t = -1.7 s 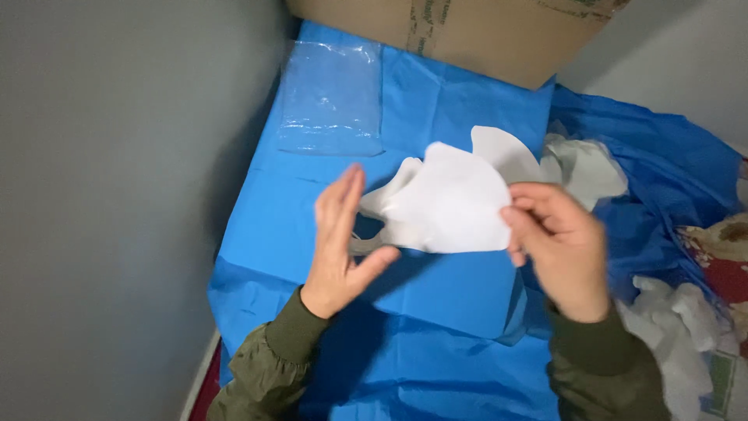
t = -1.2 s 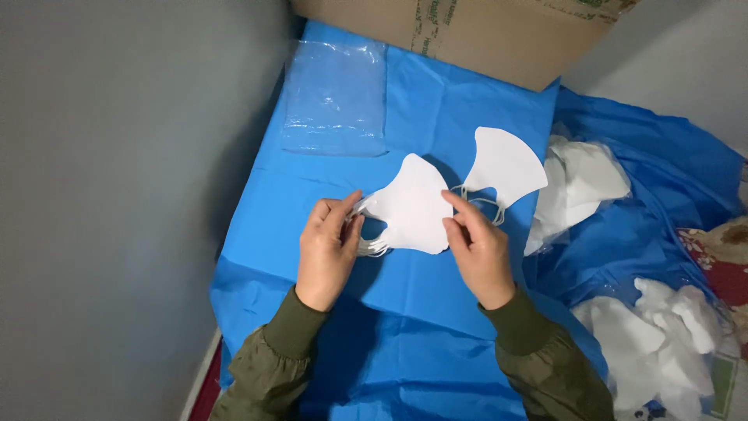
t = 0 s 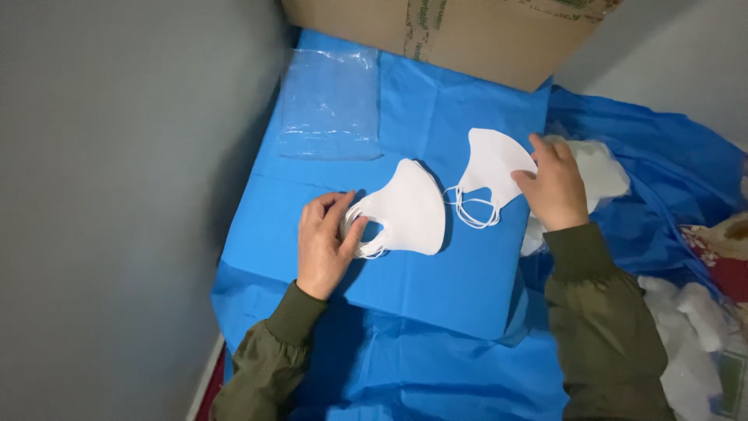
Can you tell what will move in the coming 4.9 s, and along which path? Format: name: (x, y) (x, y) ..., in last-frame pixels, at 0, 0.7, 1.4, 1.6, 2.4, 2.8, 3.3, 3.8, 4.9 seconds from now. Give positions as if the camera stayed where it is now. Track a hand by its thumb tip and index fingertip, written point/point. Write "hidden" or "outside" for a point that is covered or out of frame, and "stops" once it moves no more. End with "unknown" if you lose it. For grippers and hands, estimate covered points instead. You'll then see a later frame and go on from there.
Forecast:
white face mask: (496, 166) (494, 165) (493, 165) (495, 166) (494, 164) (490, 169) (424, 204) (407, 207) (410, 208)
white face mask: hidden hidden hidden hidden hidden (480, 157) (480, 157) (480, 157) (495, 162)
left hand: (364, 218)/(354, 194) (364, 217)/(354, 192) (363, 218)/(354, 195) (363, 218)/(354, 195) (364, 219)/(354, 195) (366, 220)/(352, 190) (377, 226)/(365, 180) (358, 223)/(353, 196) (359, 221)/(346, 195)
right hand: (514, 173)/(533, 138) (517, 172)/(527, 143) (516, 174)/(523, 150) (516, 174)/(524, 158) (519, 173)/(529, 146) (523, 167)/(526, 162) (468, 221)/(472, 187) (441, 218)/(434, 190) (517, 167)/(525, 165)

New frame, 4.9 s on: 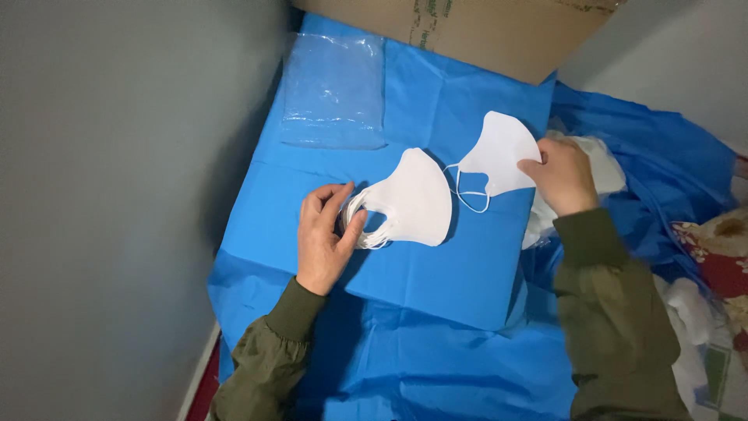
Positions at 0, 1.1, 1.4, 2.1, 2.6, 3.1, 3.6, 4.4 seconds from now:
stack of white face masks: (413, 202) (413, 201) (413, 199) (416, 203) (403, 236) (408, 246) (404, 252) (404, 259)
white face mask: (504, 154) (415, 189) (411, 192) (421, 199) hidden hidden hidden hidden
left hand: (362, 212)/(350, 185) (359, 200)/(359, 180) (361, 212)/(353, 186) (418, 200)/(396, 183) (397, 247)/(392, 227) (417, 262)/(401, 224) (404, 254)/(401, 235) (393, 259)/(397, 245)
right hand: (519, 161)/(527, 159) (450, 201)/(459, 167) (450, 204)/(463, 173) (428, 218)/(458, 179) (420, 250)/(443, 199) (420, 258)/(439, 212) (415, 262)/(429, 217) (413, 259)/(433, 214)

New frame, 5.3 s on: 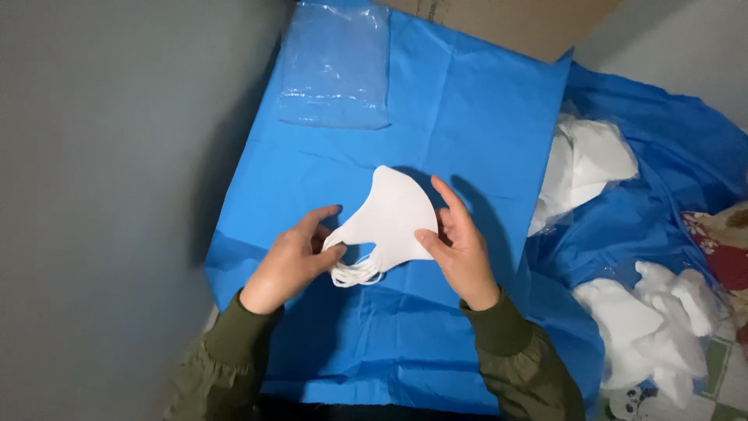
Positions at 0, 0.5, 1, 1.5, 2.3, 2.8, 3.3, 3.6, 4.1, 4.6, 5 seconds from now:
stack of white face masks: (392, 219) (392, 216) (392, 222) (382, 234) (387, 219) (380, 213) (393, 194) (404, 181) (388, 153) (389, 140) (391, 140)
clear plastic bag: (335, 67) (335, 67) (348, 93) (386, 143) (393, 145) (391, 149) (395, 148) (399, 144) (384, 147) stops
left hand: (341, 256)/(339, 213) (301, 103)/(304, 55) (310, 114)/(307, 115) (351, 184)/(346, 183) (371, 213)/(349, 178) (368, 200)/(366, 199) (363, 202)/(367, 192) (359, 206)/(359, 184) (361, 213)/(368, 190) (337, 209)/(320, 172) (361, 187)/(363, 160)
right hand: (424, 238)/(441, 186) (420, 227)/(431, 178) (423, 237)/(427, 188) (417, 234)/(399, 199) (418, 223)/(412, 199) (421, 229)/(395, 193) (433, 204)/(397, 174) (439, 192)/(391, 165) (405, 181)/(375, 142) (425, 193)/(407, 162) (422, 208)/(402, 184)

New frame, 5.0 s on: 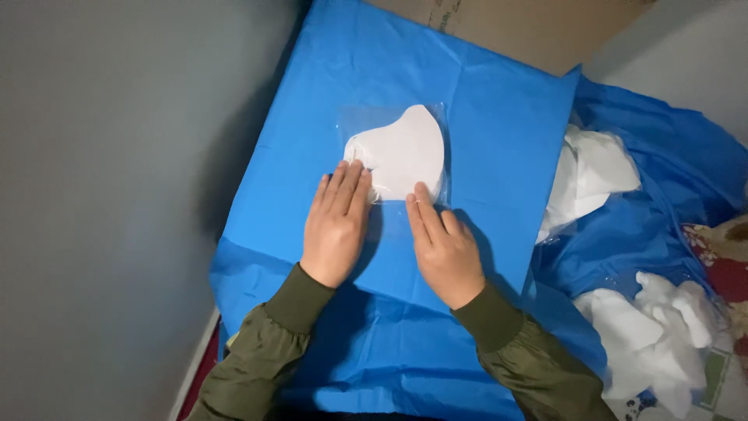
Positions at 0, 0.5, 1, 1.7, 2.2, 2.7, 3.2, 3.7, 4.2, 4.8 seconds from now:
stack of white face masks: (400, 154) (402, 155) (400, 154) (401, 157) (439, 238) (708, 227) (588, 188) stops
clear plastic bag: (393, 165) (396, 166) (395, 165) (396, 156) (432, 233) (711, 217) (590, 188) stops
clear plastic bag: (621, 331) (621, 331) (621, 331) (621, 331) (621, 331) (621, 331) (621, 331) (621, 331) (615, 326) (641, 347)
bunch of white face masks: (623, 329) (623, 329) (623, 329) (623, 329) (623, 329) (623, 329) (623, 329) (623, 329) (617, 324) (642, 345)
left hand: (368, 200)/(370, 174) (363, 183)/(365, 185) (363, 210)/(370, 201) (364, 191)/(338, 158) (414, 259)/(418, 241) (418, 247)/(420, 219) (415, 244)/(420, 228) stops
right hand: (428, 223)/(409, 198) (420, 234)/(407, 206) (444, 227)/(423, 214) (436, 182)/(437, 180) (470, 252)/(503, 187) (691, 265)/(731, 245) (579, 234)/(594, 215) (646, 343)/(682, 374) (611, 334)/(641, 348) (620, 356)/(643, 363)

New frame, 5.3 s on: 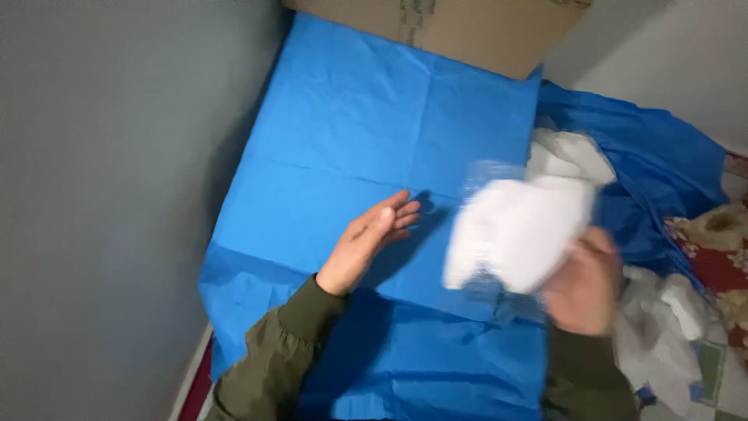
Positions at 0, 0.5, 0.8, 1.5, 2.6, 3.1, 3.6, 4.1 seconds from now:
clear plastic bag: (518, 234) (411, 206) (443, 215) (329, 88) (314, 85) stops
bunch of white face masks: (518, 232) (403, 208) (428, 220) (417, 217) (481, 126) stops
white face mask: hidden hidden hidden hidden (496, 117) (493, 117) (495, 120) (439, 165)
left hand: (388, 212)/(406, 196) (381, 174)/(383, 168) (416, 207)/(426, 203) (282, 34)/(250, 2) (342, 173)/(318, 142) (336, 173)/(318, 146) (330, 168)/(324, 150) (370, 189)/(344, 130)
right hand: (567, 245)/(582, 245) (435, 232)/(450, 186) (428, 242)/(446, 190) (436, 228)/(450, 184) (504, 131)/(528, 106) (508, 132)/(521, 115) (523, 128)/(524, 116) (488, 168)/(490, 157)

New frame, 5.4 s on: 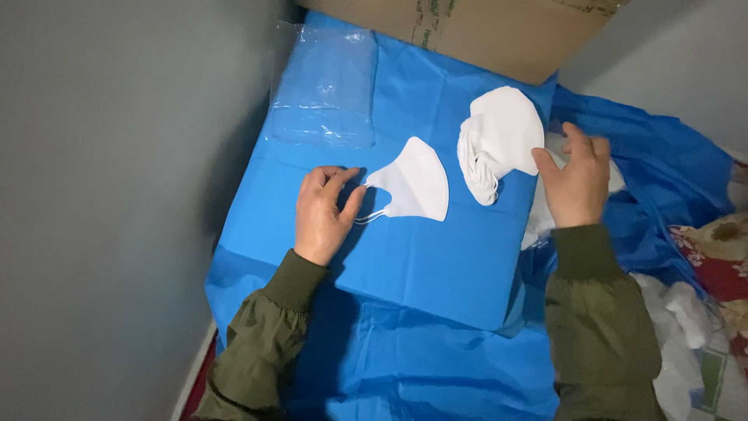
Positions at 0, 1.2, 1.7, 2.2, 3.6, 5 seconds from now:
white face mask: (510, 129) (428, 177) (413, 181) (414, 182) (414, 182) hidden
white face mask: hidden (510, 127) (510, 127) (510, 127) (504, 121) (414, 180)
left hand: (362, 187)/(356, 173) (375, 198)/(369, 162) (354, 197)/(361, 182) (362, 192)/(360, 177) (360, 185)/(357, 171) (360, 198)/(364, 181)
right hand: (538, 152)/(567, 129) (465, 197)/(463, 173) (445, 194)/(438, 170) (470, 181)/(467, 165) (515, 157)/(541, 119) (448, 196)/(440, 173)

